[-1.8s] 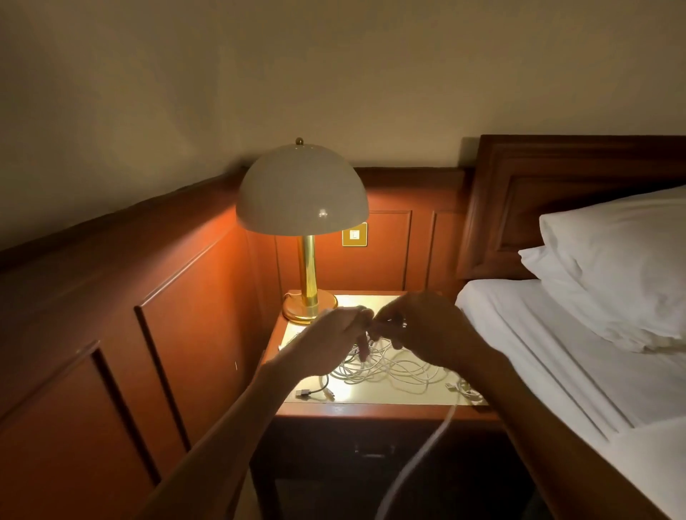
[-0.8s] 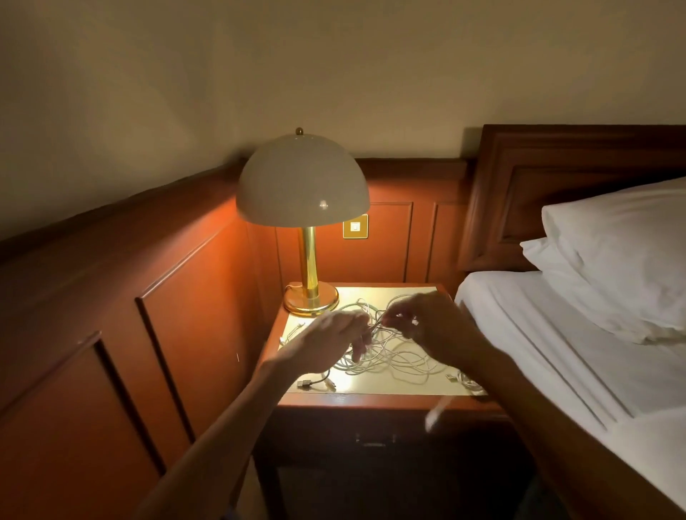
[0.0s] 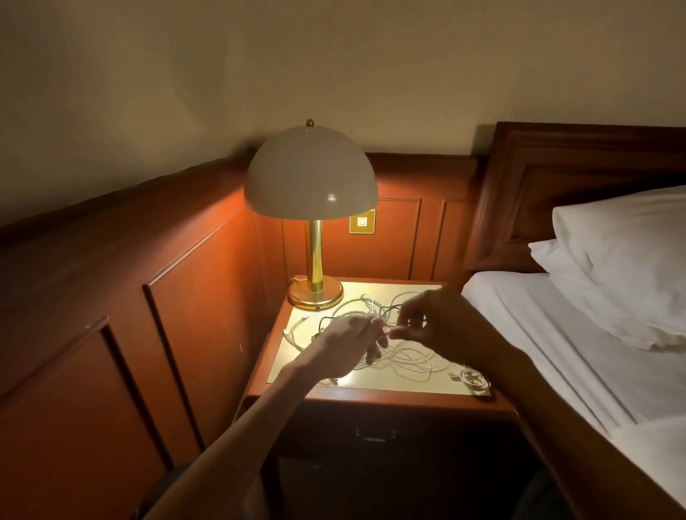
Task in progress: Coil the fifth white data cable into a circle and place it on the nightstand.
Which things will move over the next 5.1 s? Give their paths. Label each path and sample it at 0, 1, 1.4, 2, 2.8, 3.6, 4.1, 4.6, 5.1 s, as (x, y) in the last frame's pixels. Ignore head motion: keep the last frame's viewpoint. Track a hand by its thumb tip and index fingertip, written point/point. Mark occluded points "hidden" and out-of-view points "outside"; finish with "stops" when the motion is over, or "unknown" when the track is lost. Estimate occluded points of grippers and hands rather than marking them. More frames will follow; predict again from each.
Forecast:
white data cable: (383, 330) (390, 329) (399, 350) (399, 323) (389, 336) (391, 330) (393, 331) (397, 330) (392, 318)
left hand: (380, 322)/(381, 345) (386, 296)/(384, 331) (394, 330)/(401, 345) (394, 295)/(400, 319) (394, 315)/(397, 321) (388, 301)/(395, 320) (386, 304)/(389, 325) (393, 302)/(400, 317) (386, 290)/(389, 304)
right hand: (389, 336)/(395, 331) (393, 315)/(386, 323) (408, 330)/(403, 331) (413, 306)/(398, 311) (392, 339)/(413, 316) (407, 311)/(406, 306) (411, 334)/(411, 323) (410, 328)/(403, 319) (408, 322)/(396, 315)

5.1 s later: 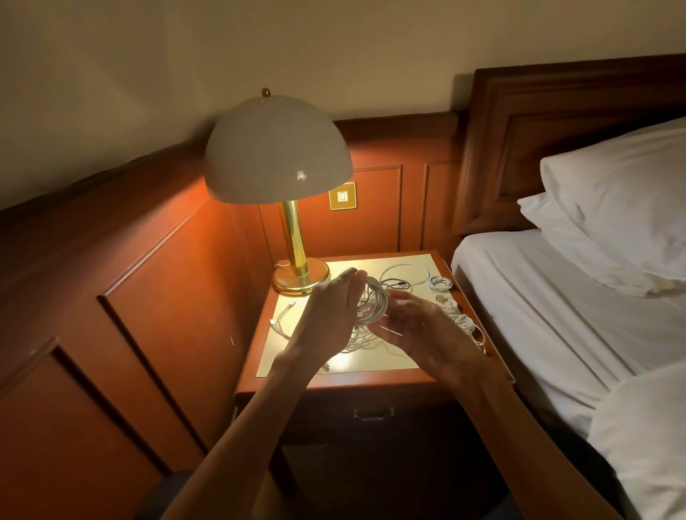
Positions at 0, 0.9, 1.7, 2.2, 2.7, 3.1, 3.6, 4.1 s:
white data cable: (371, 301) (371, 300) (376, 304) (370, 302) (378, 298) (381, 302) (399, 303) (439, 274)
left hand: (360, 273)/(366, 287) (361, 274)/(363, 290) (376, 282)/(374, 302) (364, 275)/(369, 297) (372, 275)/(374, 287) (374, 280)/(375, 292) (398, 273)/(397, 295) (429, 244)/(430, 272)
right hand: (388, 303)/(376, 296) (377, 306)/(378, 282) (379, 302)/(380, 318) (376, 303)/(367, 326) (382, 302)/(371, 318) (386, 307)/(377, 327) (413, 308)/(407, 332) (450, 272)/(447, 268)

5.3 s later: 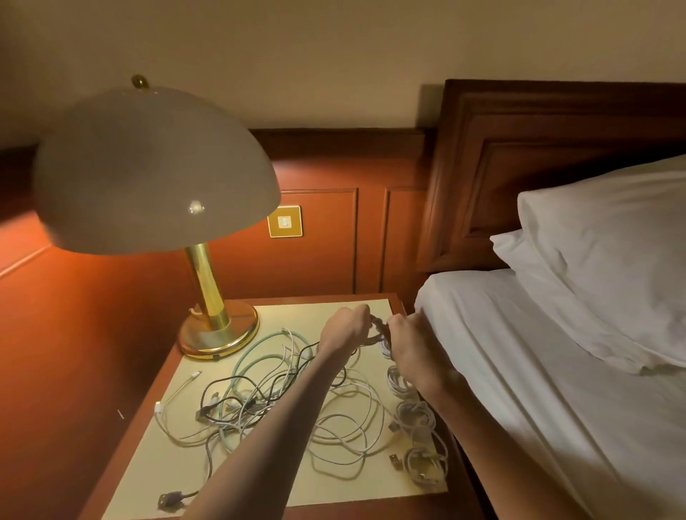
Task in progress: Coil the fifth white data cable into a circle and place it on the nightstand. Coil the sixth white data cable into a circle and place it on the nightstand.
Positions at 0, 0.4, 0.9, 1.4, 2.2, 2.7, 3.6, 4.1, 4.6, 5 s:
white data cable: (377, 330) (358, 335) (352, 333) (354, 336) (390, 325) (403, 318) (388, 323) stops
white data cable: hidden hidden hidden hidden hidden (365, 317) (332, 258) (299, 257) (302, 189) (300, 175)
tangled pile of cables: (281, 402) (281, 402) (281, 402) (281, 402) (281, 402) (281, 402) (281, 387) (264, 401) (276, 386) (277, 385)
left hand: (366, 306)/(370, 328) (356, 298)/(358, 332) (354, 290)/(353, 323) (356, 290)/(357, 322) (385, 289)/(384, 318) (361, 336)/(360, 341) (325, 263)/(322, 270) (323, 311)/(318, 294) (303, 339)/(291, 320) (325, 278)/(316, 261)
right hand: (387, 325)/(386, 323) (363, 336)/(361, 364) (358, 346)/(355, 361) (359, 343)/(354, 365) (401, 321)/(401, 308) (417, 310)/(415, 314) (350, 274)/(357, 250) (304, 223)/(296, 235) (342, 120)/(320, 134) (320, 92)/(296, 103)

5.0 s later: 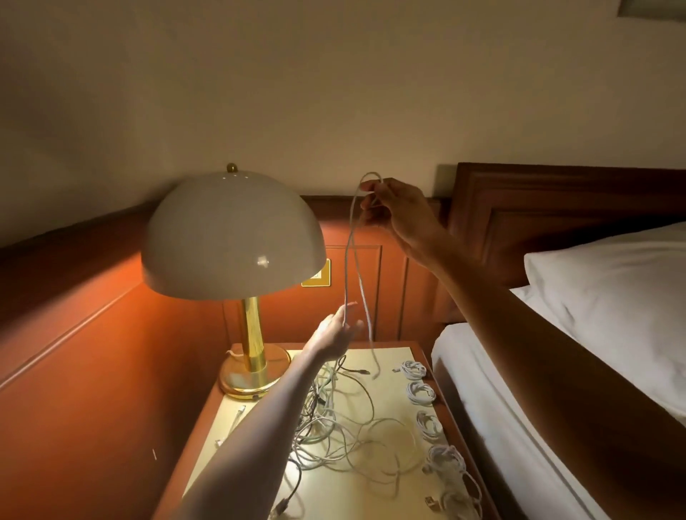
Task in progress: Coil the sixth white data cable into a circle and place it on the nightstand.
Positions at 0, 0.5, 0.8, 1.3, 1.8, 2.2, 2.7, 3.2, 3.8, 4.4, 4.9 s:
white data cable: (353, 241) (361, 157) (403, 219) (336, 379) (394, 358) outside (347, 401) (319, 506) outside outside (264, 498)
tangled pile of cables: (319, 423) (313, 463) stops
left hand: (365, 325)/(354, 310) (348, 207)/(362, 221) (258, 217)/(274, 244) (265, 268)/(290, 278) (222, 403)/(235, 438) (254, 466)/outside outside (298, 486)/(316, 485) (269, 452)/(290, 438) outside (247, 443)/(270, 429)
right hand: (379, 186)/(362, 194) (443, 155)/(430, 150) (475, 182)/(456, 193) (343, 300)/(320, 370) (389, 324)/(363, 350) (305, 470)/(290, 455) (347, 367)/(333, 370) outside outside outside/(326, 519) outside

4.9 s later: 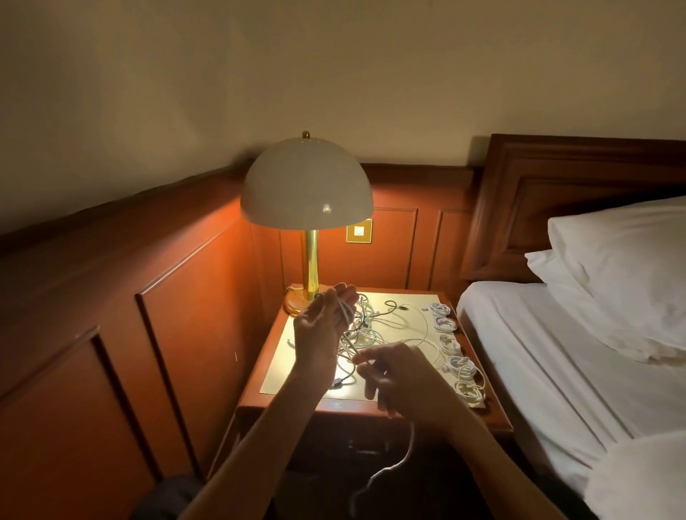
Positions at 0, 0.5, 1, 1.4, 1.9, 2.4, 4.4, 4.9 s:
white data cable: (346, 322) (362, 318) (367, 342) (337, 316) (374, 375) (364, 361) (368, 344) (381, 341)
left hand: (336, 293)/(349, 289) (351, 302)/(356, 316) (368, 328)/(374, 355) (324, 293)/(344, 290) (377, 355)/(383, 387) (371, 330)/(372, 371) (361, 306)/(385, 338) (376, 302)/(388, 326)
right hand: (360, 367)/(351, 361) (375, 300)/(371, 306) (379, 331)/(385, 329) (353, 363)/(341, 361) (384, 359)/(387, 357) (373, 344)/(367, 356) (385, 344)/(371, 332) (381, 345)/(373, 336)

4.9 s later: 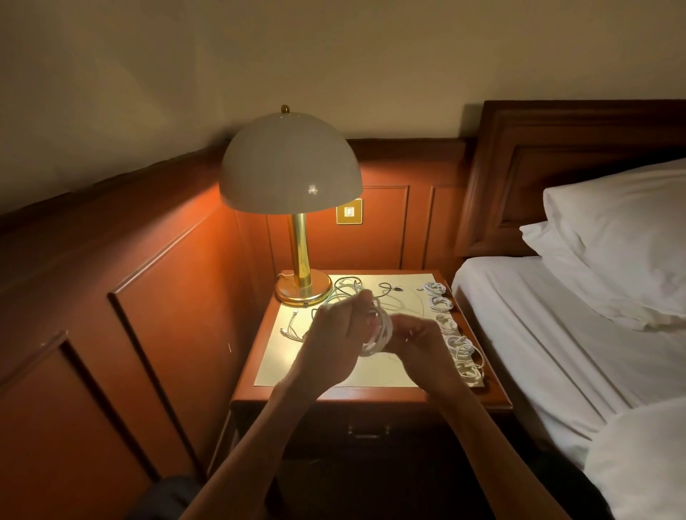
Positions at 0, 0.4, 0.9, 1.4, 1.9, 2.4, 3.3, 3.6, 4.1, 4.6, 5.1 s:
white data cable: (375, 329) (358, 319) (356, 325) (360, 323) (362, 321) (360, 330) (358, 320) (360, 323) (357, 333) (353, 343) (360, 329)
left hand: (367, 290)/(382, 314) (360, 309)/(355, 298) (348, 292)/(356, 318) (349, 291)/(364, 309) (353, 289)/(359, 305) (358, 294)/(370, 323) (348, 291)/(352, 299) (353, 292)/(358, 304) (342, 307)/(356, 324) (369, 322)/(358, 341) (363, 312)/(364, 317)
right hand: (375, 333)/(366, 324) (365, 311)/(353, 319) (362, 313)/(353, 330) (366, 321)/(373, 314) (358, 318)/(366, 323) (379, 335)/(374, 325) (378, 316)/(358, 318) (353, 324)/(357, 318) (369, 330)/(367, 316) (354, 338)/(356, 353) (370, 322)/(357, 338)

